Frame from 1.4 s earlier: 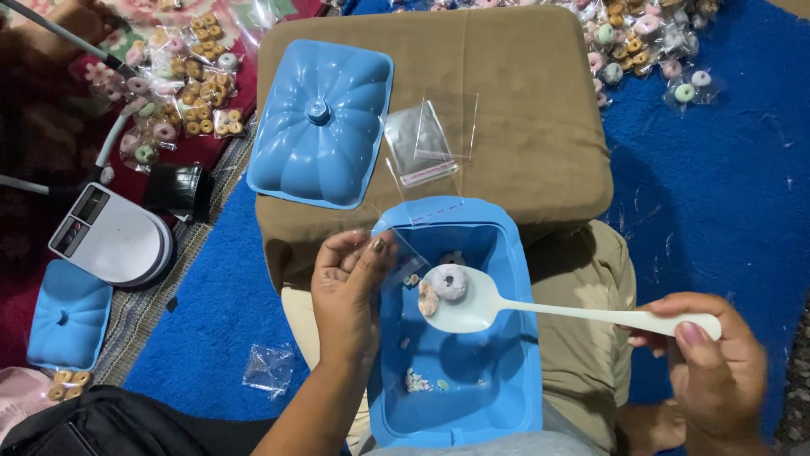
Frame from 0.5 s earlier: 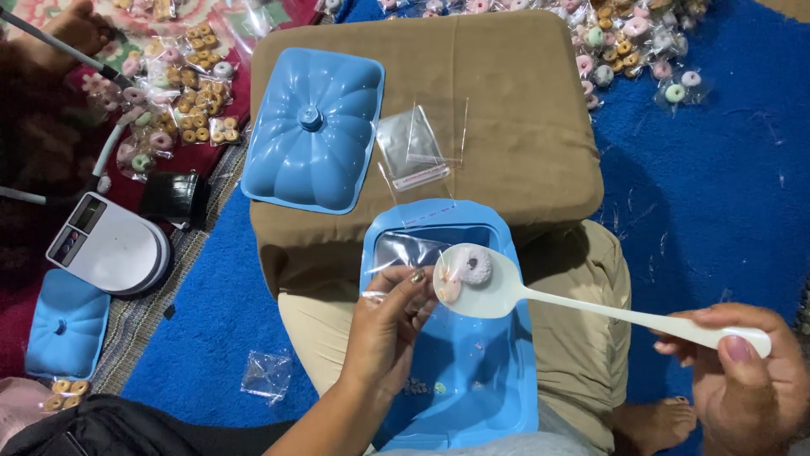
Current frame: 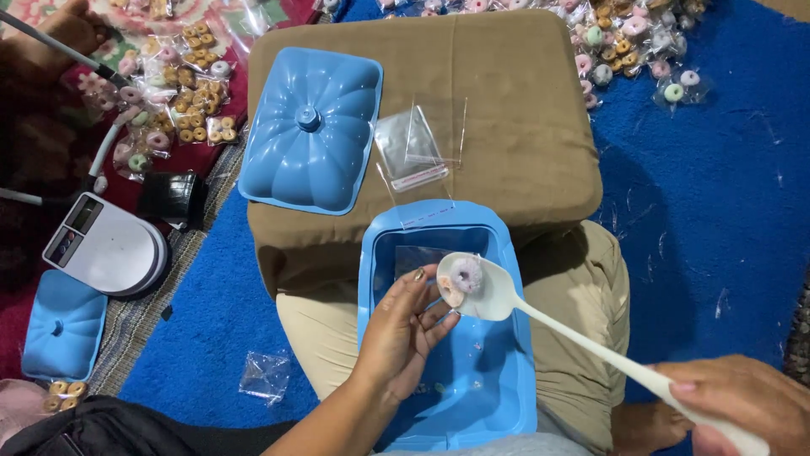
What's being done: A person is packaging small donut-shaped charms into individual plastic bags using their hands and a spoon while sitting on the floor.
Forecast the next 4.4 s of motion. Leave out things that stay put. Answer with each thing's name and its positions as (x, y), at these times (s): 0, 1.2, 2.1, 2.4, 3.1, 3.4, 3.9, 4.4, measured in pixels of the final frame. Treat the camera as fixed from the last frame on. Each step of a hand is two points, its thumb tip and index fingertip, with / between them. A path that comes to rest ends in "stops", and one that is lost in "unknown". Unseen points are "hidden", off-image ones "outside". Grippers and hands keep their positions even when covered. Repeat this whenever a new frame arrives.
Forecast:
white plastic spoon: (576, 338) (601, 338) (537, 324) (470, 364) stops
small clear plastic bag: (424, 269) (430, 274) (409, 255) (440, 282) (485, 291) (483, 296) (473, 303) (476, 328)
lavender donut charm: (466, 275) (435, 267) (383, 246) (426, 265) (485, 316) (486, 322) (481, 329) (483, 342)
broken peach charm piece: (449, 290) (432, 294) hidden hidden hidden hidden (455, 333) (449, 332)
left hand: (422, 274)/(434, 269) (426, 274)/(437, 273) (377, 259)/(398, 252) (418, 273)/(426, 262) (460, 321)/(465, 294) (457, 314)/(463, 292) (447, 308)/(453, 277) (468, 330)/(476, 289)
right hand: (702, 437)/(665, 376) (714, 389)/(685, 389) (622, 377)/(609, 340) (545, 383)/(524, 357) (500, 319)/(498, 304) (510, 305)/(499, 305) (526, 305)/(522, 288) (480, 297)/(478, 287)

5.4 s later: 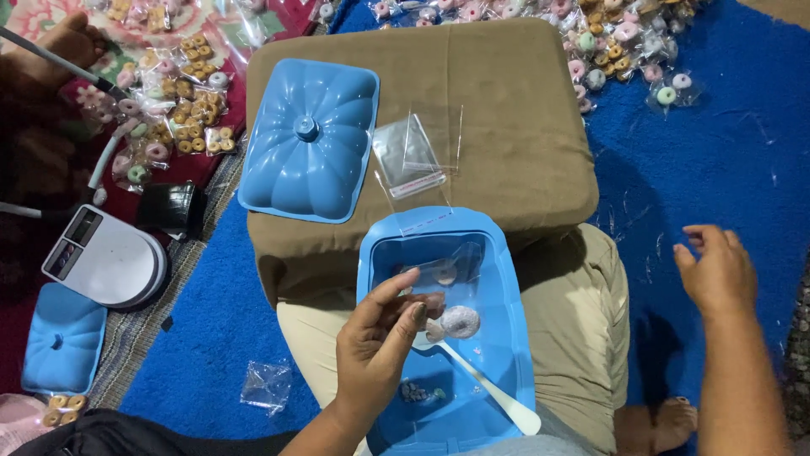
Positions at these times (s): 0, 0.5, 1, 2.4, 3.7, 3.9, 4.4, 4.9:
small clear plastic bag: (447, 298) (465, 302) (468, 325) (486, 338) hidden hidden hidden hidden
lavender donut charm: (459, 322) (475, 324) (481, 330) (494, 338) hidden hidden hidden hidden
broken peach charm piece: (433, 331) (451, 331) (453, 339) (467, 351) hidden hidden hidden hidden
small clear plastic bag: (419, 208) (419, 208) (419, 208) (419, 208) (413, 203) (411, 203) (420, 314) (354, 280)
left hand: (417, 313)/(414, 274) (440, 315)/(437, 276) (434, 321)/(448, 294) (465, 347)/(464, 309) (365, 308)/(372, 286) (369, 307)/(375, 284) (409, 323)/(419, 307) (341, 302)/(328, 281)
right hand: (679, 245)/(685, 245) (499, 315)/(491, 294) (500, 316)/(475, 292) (514, 351)/(491, 314) (427, 229)/(414, 198) (432, 241)/(421, 224) (463, 345)/(439, 314) (545, 425)/(512, 418)

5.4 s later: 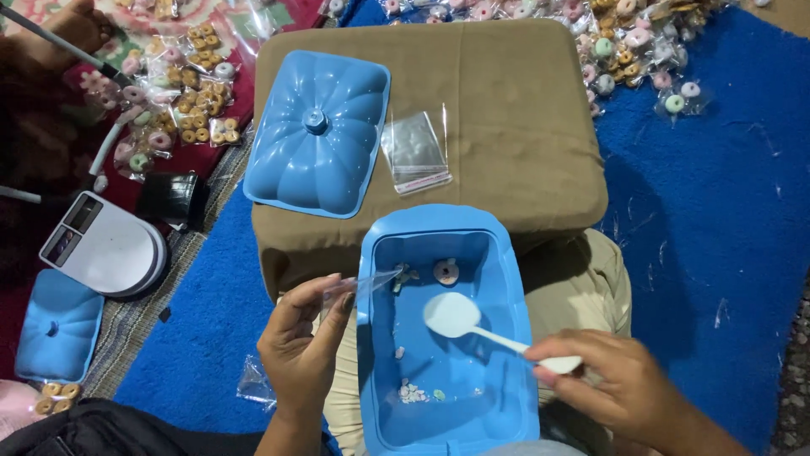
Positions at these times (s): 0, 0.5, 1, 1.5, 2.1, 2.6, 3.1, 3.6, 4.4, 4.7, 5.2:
white plastic spoon: (499, 339) (482, 309) (555, 295) (596, 305) (589, 335) (581, 339) (482, 362) (456, 363) stops
small clear plastic bag: (364, 284) (372, 285) (384, 280) (420, 336) (448, 306) (448, 311) (438, 301) (460, 318) (470, 309) (457, 337) (455, 290)
pink donut charm: (445, 271) (425, 272) (437, 250) (444, 302) (434, 299) (427, 304) (427, 304) (438, 320) (458, 349) (453, 359) (449, 307)
left hand: (351, 304)/(337, 280) (360, 304)/(346, 277) (373, 299)/(358, 268) (424, 328)/(430, 301) (434, 311)/(436, 278) (446, 316)/(447, 288) (417, 293)/(426, 277) (456, 319)/(464, 301) (456, 320)/(452, 265) (455, 331)/(462, 253) (436, 303)/(442, 281)
right hand: (544, 377)/(526, 356) (521, 349)/(515, 330) (655, 346)/(644, 327) (726, 326)/(700, 311) (778, 385)/(809, 385) (748, 423)/(727, 409) (537, 408)/(515, 369) (479, 331)/(475, 318) (520, 298)/(488, 300) (472, 307)/(445, 302) (476, 297)/(465, 281)

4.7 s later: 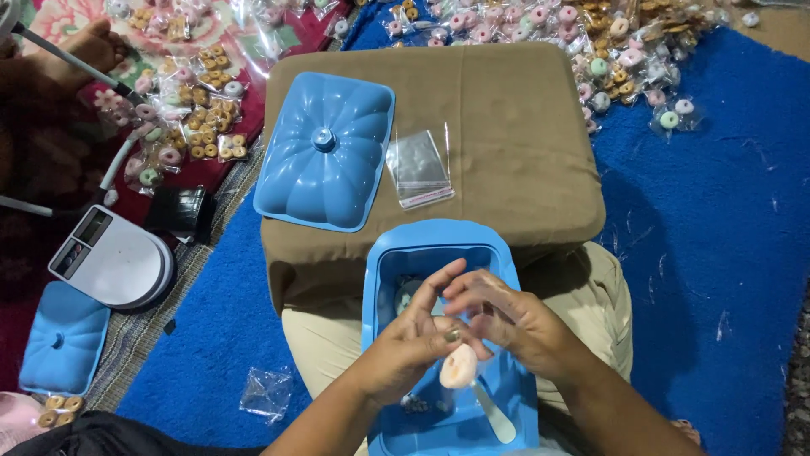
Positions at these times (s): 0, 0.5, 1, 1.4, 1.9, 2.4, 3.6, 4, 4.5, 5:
small clear plastic bag: (463, 342) (463, 299) (460, 316) (459, 330) (427, 305) (436, 308) (470, 343) (484, 354) (481, 347) (492, 361)
pink donut charm: (458, 367) (454, 316) (457, 335) (456, 345) (428, 333) (435, 334) (468, 352) (479, 356) (481, 350) (490, 361)
left hand: (460, 340)/(466, 264) (441, 313)/(447, 291) (446, 319)/(448, 286) (454, 333)/(458, 302) (399, 314)/(401, 279) (406, 314)/(407, 277) (443, 337)/(459, 315) (444, 350)/(467, 350) (459, 361)/(469, 330) (470, 373)/(467, 320)
right hand: (476, 317)/(450, 312) (480, 307)/(469, 291) (468, 309)/(462, 291) (470, 301)/(468, 296) (745, 214)/(722, 217) (699, 244)/(710, 247) (496, 331)/(479, 307) (513, 339)/(491, 337) (520, 342)/(497, 352) (516, 372)/(496, 331)

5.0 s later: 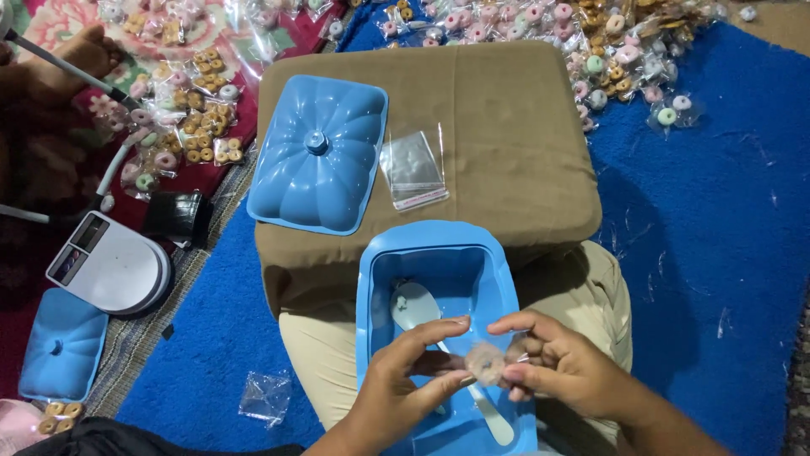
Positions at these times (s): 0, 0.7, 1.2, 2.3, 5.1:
large blue lid with knob: (318, 149) (318, 149) (318, 150) (435, 345) hidden
blue plastic container: (445, 345) (444, 344) (445, 344) (446, 346) (634, 177)
stack of clear plastic bags: (414, 170) (414, 170) (414, 170) (414, 170) (223, 232)
left hand: (463, 376)/(460, 323) (364, 325)/(345, 287) (331, 156)/(315, 126) (449, 353)/(439, 331) (231, 261)/(196, 264)
right hand: (511, 374)/(492, 333) (539, 252)/(525, 233) (515, 355)/(500, 354) (522, 353)/(511, 366) unknown

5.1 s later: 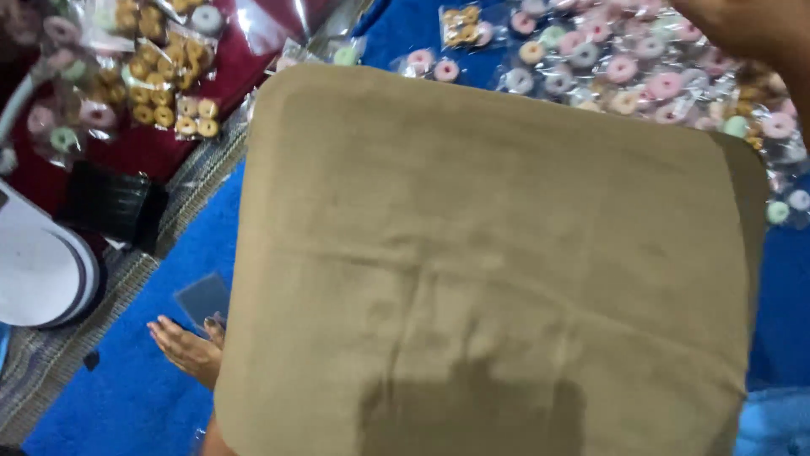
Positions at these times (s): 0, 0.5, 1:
stack of clear plastic bags: (205, 301) (223, 308) (236, 310)
left hand: (209, 326)/(160, 323) (229, 323)/(183, 317) (239, 325)/(199, 316)

